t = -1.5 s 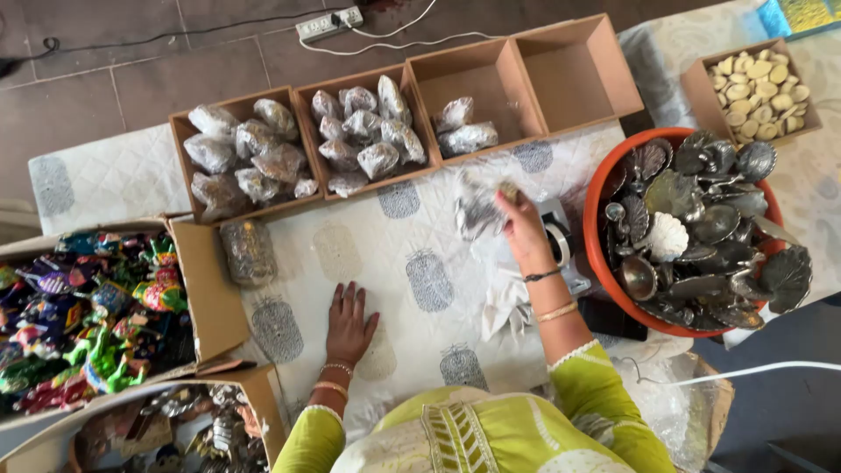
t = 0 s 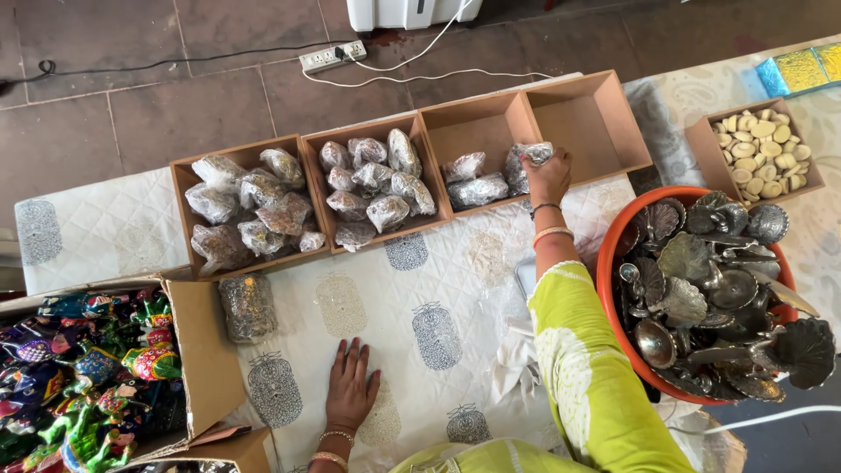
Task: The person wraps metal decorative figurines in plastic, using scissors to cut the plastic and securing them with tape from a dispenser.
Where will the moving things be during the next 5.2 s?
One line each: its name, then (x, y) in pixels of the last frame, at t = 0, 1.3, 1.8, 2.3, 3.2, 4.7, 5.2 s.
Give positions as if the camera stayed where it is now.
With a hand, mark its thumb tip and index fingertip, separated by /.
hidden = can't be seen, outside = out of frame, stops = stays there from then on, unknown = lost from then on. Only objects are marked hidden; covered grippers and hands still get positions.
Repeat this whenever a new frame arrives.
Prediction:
plastic-wrapped figurine: (526, 166) (520, 164) (523, 150) (508, 165) (507, 158) (460, 146) (467, 146)
right hand: (523, 156)/(553, 153) (518, 156)/(532, 142) (525, 140)/(543, 130) (515, 148)/(538, 139) (522, 166)/(516, 138) (460, 156)/(460, 134) (465, 120)/(468, 120)

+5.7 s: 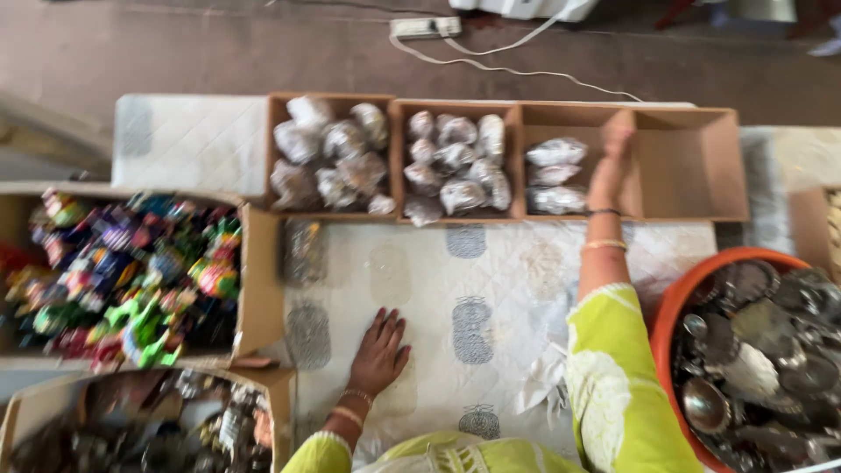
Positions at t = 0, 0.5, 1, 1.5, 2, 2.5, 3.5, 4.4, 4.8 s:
white cloth: (545, 381) (545, 381) (545, 381) (545, 381) (545, 381) (527, 423) (474, 409) (483, 399) (489, 390)
metal horse figurine: hidden hidden hidden hidden hidden hidden (197, 370) (213, 384) (149, 422)
left hand: (407, 347)/(400, 321) (409, 349)/(403, 321) (404, 409)/(398, 371) (353, 459)/(358, 446) (202, 435)/(192, 430) (195, 416)/(185, 421) (149, 421)/(131, 414) (206, 405)/(195, 403) (142, 436)/(137, 434)
right hand: (627, 133)/(622, 124) (433, 383)/(425, 356) (452, 406)/(452, 376) (466, 428)/(468, 399) (507, 406)/(511, 392) (519, 395)/(530, 405) (466, 407)/(472, 391) (481, 394)/(487, 382) (500, 373)/(496, 364)

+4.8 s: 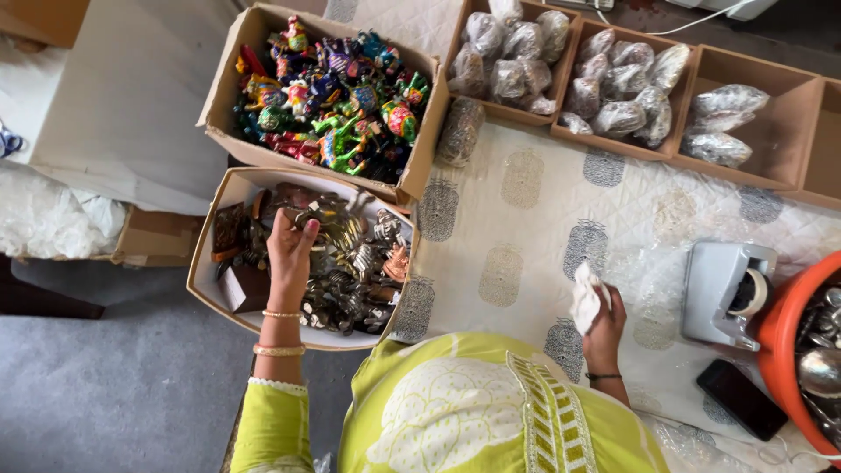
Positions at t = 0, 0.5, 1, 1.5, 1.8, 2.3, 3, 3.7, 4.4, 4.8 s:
white cloth: (587, 297) (492, 239) (557, 269) (635, 285) (497, 290) (543, 295) (570, 330) (560, 332) (570, 340) (568, 338)
metal horse figurine: (319, 214) (450, 256) (481, 267) (472, 263) (494, 287) (559, 270) (578, 287) stops
left hand: (315, 221)/(309, 220) (444, 235)/(455, 223) (468, 232)/(467, 240) (462, 224)/(466, 232) (505, 251)/(505, 253) (280, 211)/(285, 205) (43, 263)/(30, 266) (211, 242)/(224, 257) (112, 242)/(69, 254) (61, 235)/(22, 247)
right hand: (598, 291)/(595, 284) (460, 266)/(458, 231) (556, 287)/(554, 286) (680, 297)/(684, 280) (500, 287)/(504, 263) (563, 272)/(575, 260) (591, 302)/(594, 307) (572, 322)/(583, 319) (579, 327)/(593, 323) (578, 334)/(590, 328)

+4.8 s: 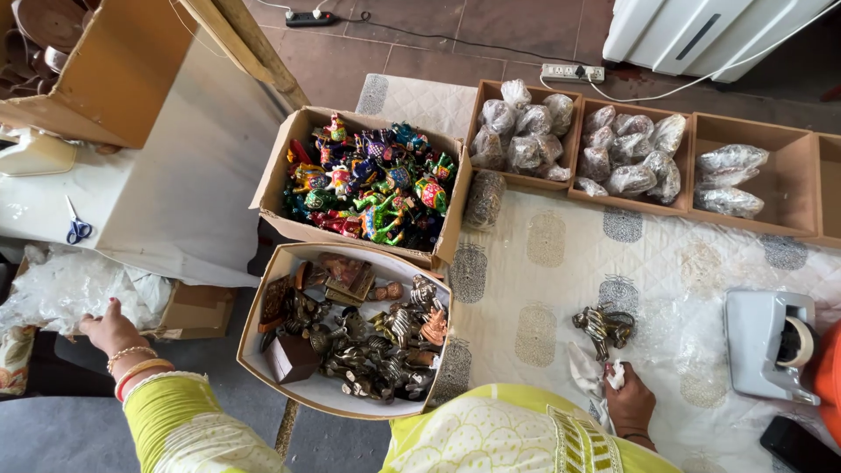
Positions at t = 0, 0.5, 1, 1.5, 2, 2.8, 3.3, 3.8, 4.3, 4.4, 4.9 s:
white cloth: (595, 376) (585, 376) (582, 372) (591, 386) (678, 341) (746, 394) (744, 380) stops
metal horse figurine: (603, 327) (603, 327) (603, 327) (603, 327) (603, 327) (603, 327) (603, 327) (586, 317) (516, 276) stops
blue-handled scissors: (75, 225) (75, 225) (154, 243) (235, 261) (323, 281) (604, 323) (652, 389) (643, 386) stops
clear plastic sheet: (691, 335) (691, 335) (691, 335) (691, 335) (691, 335) (691, 335) (691, 335) (691, 335) (691, 335) (691, 335) (671, 320)
grey tape dispenser: (770, 344) (770, 344) (770, 344) (770, 344) (770, 344) (770, 344) (770, 344) (770, 344) (770, 344) (770, 344) (759, 320)
left hand: (113, 295)/(78, 308) (62, 303)/(85, 297) (64, 272)/(88, 262) unknown
right hand: (605, 371)/(617, 364) (599, 372)/(613, 362) (599, 378)/(615, 357) (606, 383)/(619, 370) (681, 345)/(702, 322) (703, 382)/(738, 361) (684, 392)/(687, 388) (703, 364)/(718, 353) (756, 346)/(760, 345) (766, 351)/(783, 346) (775, 358)/(838, 342)

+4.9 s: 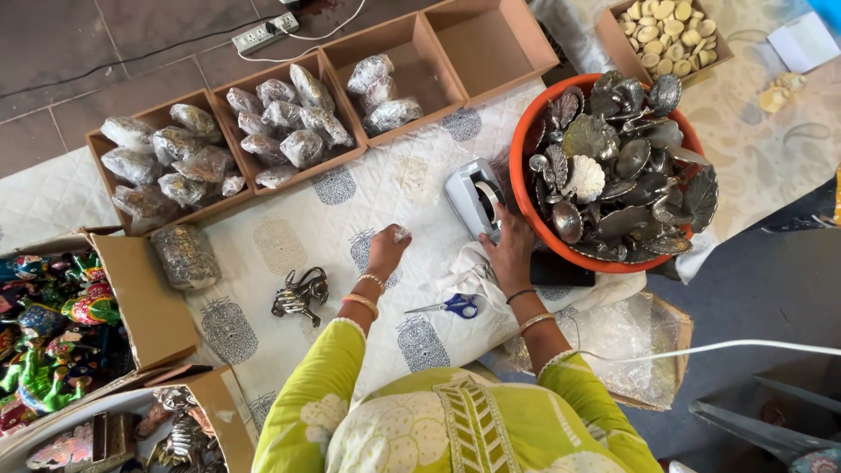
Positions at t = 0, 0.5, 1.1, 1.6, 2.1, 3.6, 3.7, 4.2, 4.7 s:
white cloth: (472, 272) (472, 272) (472, 272) (472, 272) (472, 272) (472, 272) (472, 272) (472, 272) (460, 258)
clear plastic sheet: (427, 243) (415, 250) (412, 251) (386, 270) (382, 270) (359, 291) (365, 292) (362, 287) (377, 278)
left hand: (412, 238)/(404, 233) (383, 240)/(376, 239) (368, 248)/(368, 242) (342, 283)/(333, 276) (344, 289)/(337, 285) (311, 334)/(314, 342) (318, 340)/(308, 341) (374, 307)/(357, 262) (363, 280)/(347, 249)
right hand: (481, 238)/(500, 203) (477, 238)/(485, 208) (470, 241)/(489, 192) (453, 239)/(465, 202) (404, 252)/(403, 215) (410, 260)/(408, 252) (419, 263)/(415, 254) (380, 272)/(372, 252) (445, 274)/(454, 267)

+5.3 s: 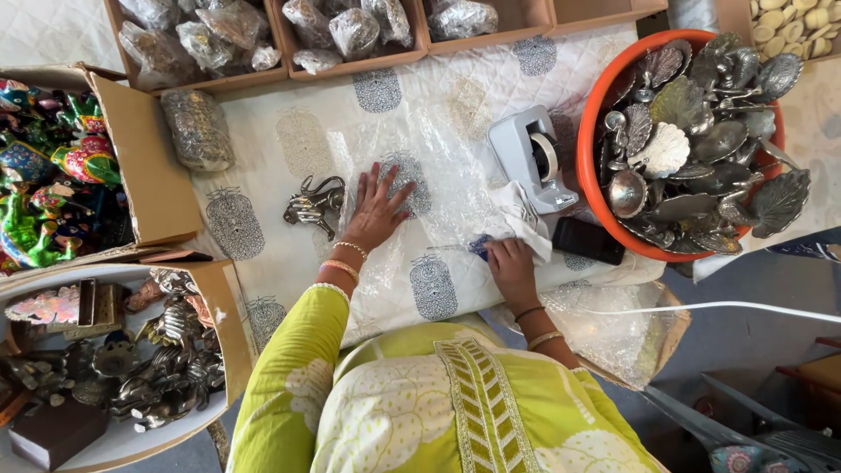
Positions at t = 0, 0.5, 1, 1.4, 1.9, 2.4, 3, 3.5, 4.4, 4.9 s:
blue-handled scissors: (473, 247) (483, 268) (499, 292) (432, 265) (437, 255) (445, 241) (432, 224) (440, 233) (431, 227) (425, 223)
clear plastic sheet: (420, 204) (420, 204) (420, 204) (420, 204) (407, 213) (413, 203) (405, 204) (406, 214) (404, 210) (400, 209)
left hand: (408, 213)/(412, 179) (408, 213)/(412, 177) (409, 222)/(413, 177) (409, 222)/(407, 172) (414, 208)/(408, 168) (400, 215)/(420, 162) (396, 221)/(406, 167) (405, 216)/(401, 174) (392, 227)/(394, 176) (388, 227)/(399, 158)
right hand: (490, 254)/(487, 242) (496, 281)/(492, 260) (497, 304)/(497, 284) (433, 279)/(428, 270) (435, 260)/(430, 261) (441, 239)/(435, 247) (433, 227)/(423, 225) (438, 241)/(431, 239) (433, 237)/(424, 226) (427, 235)/(418, 223)

